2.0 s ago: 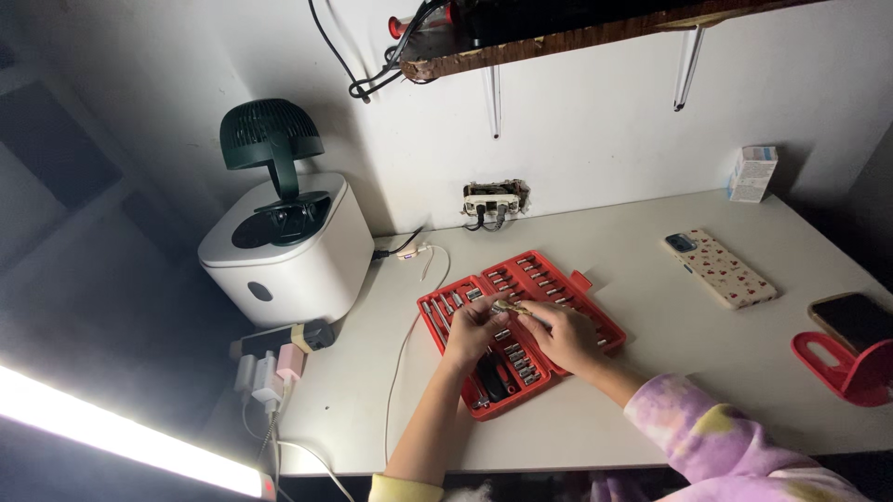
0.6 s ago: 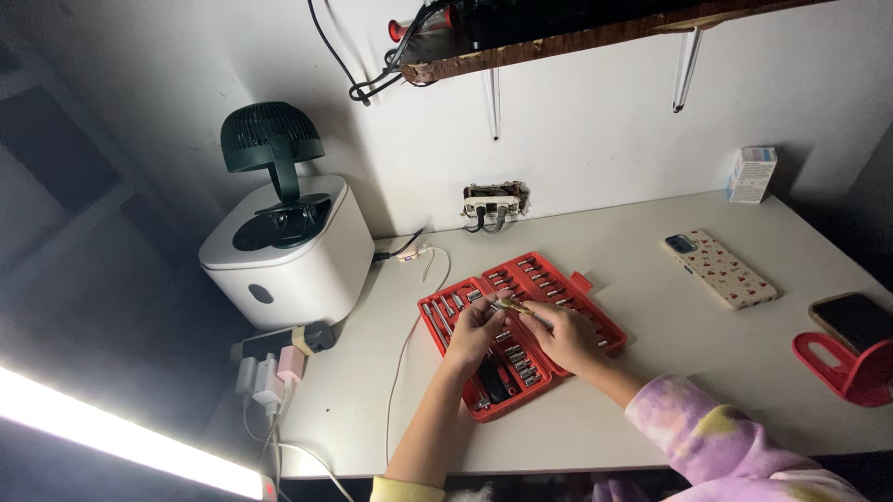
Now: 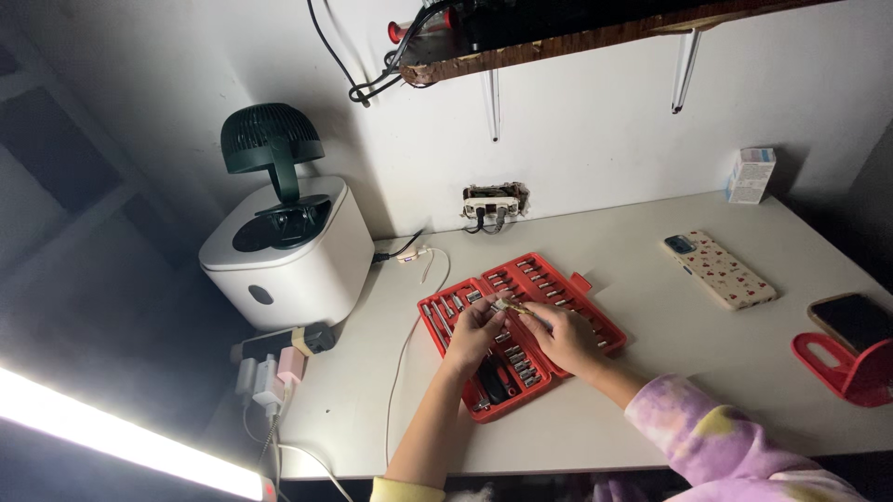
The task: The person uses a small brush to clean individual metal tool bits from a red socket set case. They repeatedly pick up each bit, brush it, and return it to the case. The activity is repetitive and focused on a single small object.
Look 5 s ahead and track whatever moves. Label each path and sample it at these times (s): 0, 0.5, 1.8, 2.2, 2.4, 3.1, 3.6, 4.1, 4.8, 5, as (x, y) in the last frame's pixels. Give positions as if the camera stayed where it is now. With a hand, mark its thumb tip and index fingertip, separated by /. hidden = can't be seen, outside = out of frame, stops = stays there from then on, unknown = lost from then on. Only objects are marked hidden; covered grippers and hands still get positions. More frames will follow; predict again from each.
left hand: (504, 313)/(510, 293) (505, 315)/(511, 294) (505, 314)/(511, 291) (505, 313)/(511, 290) (505, 313)/(511, 291) (503, 313)/(508, 292) (504, 313)/(510, 292) (505, 309)/(512, 305) (508, 313)/(510, 312) (504, 313)/(511, 303)

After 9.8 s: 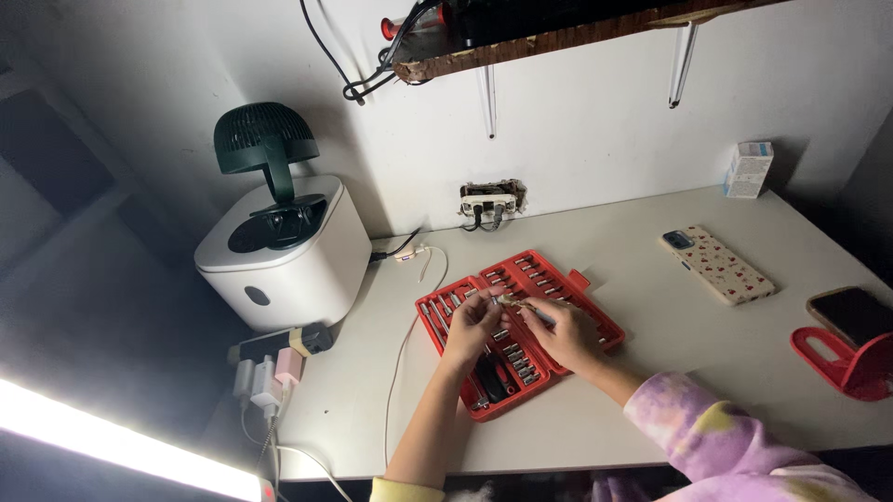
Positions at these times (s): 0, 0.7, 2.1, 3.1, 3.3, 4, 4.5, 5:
left hand: (499, 305)/(504, 288) (498, 306)/(504, 290) (503, 310)/(510, 291) (499, 305)/(504, 289) (499, 310)/(506, 292) (498, 307)/(504, 286) (497, 307)/(503, 285) (501, 312)/(504, 306)

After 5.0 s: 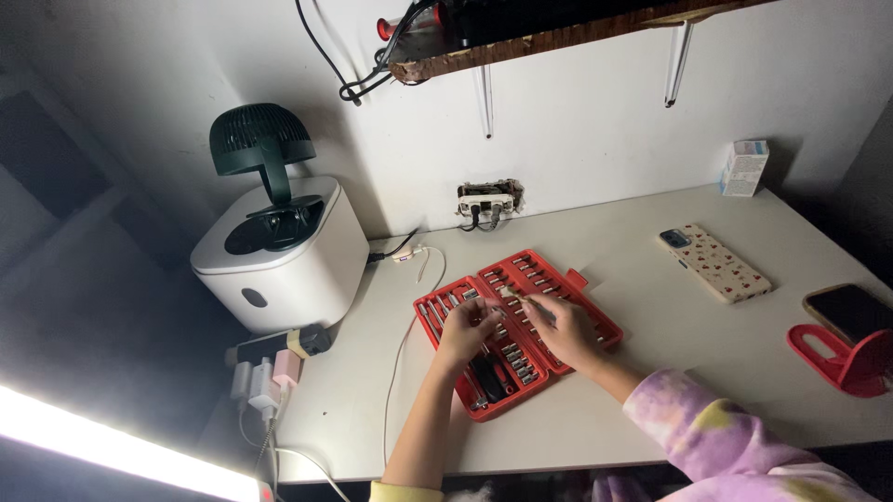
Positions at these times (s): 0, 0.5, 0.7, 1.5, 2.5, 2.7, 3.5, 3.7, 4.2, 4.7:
metal socket bit: (494, 310) (500, 323) (507, 323) (505, 321) (500, 329) (502, 335) (505, 341) stops
left hand: (500, 311)/(502, 306) (504, 331)/(507, 326) (504, 324)/(507, 316) (499, 313)/(505, 303) (498, 332)/(498, 320) (503, 341)/(506, 327) (507, 347)/(515, 332) (507, 345)/(516, 331) (506, 344)/(509, 324) (494, 342)/(497, 327)
right hand: (526, 308)/(527, 299) (527, 306)/(528, 297) (524, 309)/(525, 298) (516, 323)/(514, 311) (526, 306)/(529, 304) stops

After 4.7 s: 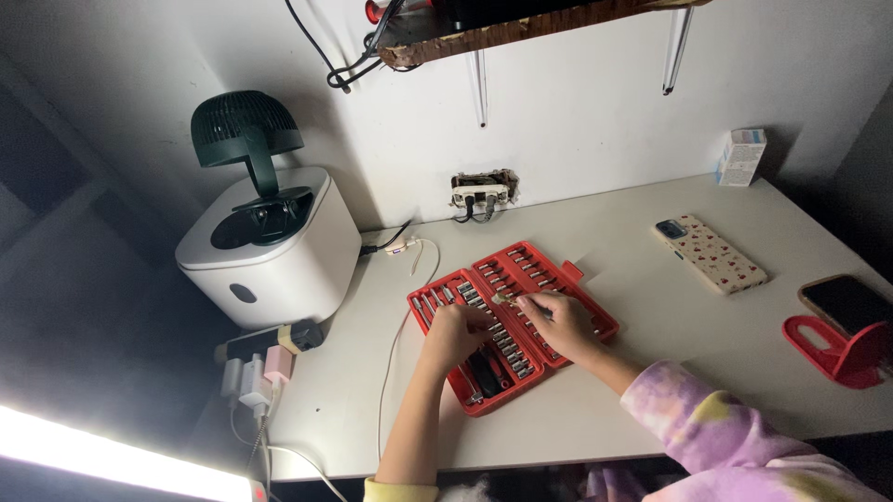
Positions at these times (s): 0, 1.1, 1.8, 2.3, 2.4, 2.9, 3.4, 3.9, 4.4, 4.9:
metal socket bit: (497, 329) (497, 329) (496, 329) (496, 329) (493, 323) (487, 310) (488, 296) (487, 300) stops
left hand: (489, 335)/(492, 319) (487, 328)/(491, 321) (492, 327)/(500, 320) (494, 324)/(499, 317) (500, 332)/(495, 324) (494, 323)/(492, 315) (478, 295)/(485, 294) (475, 292)/(483, 294) (485, 300)/(491, 291) (497, 311)/(498, 285)

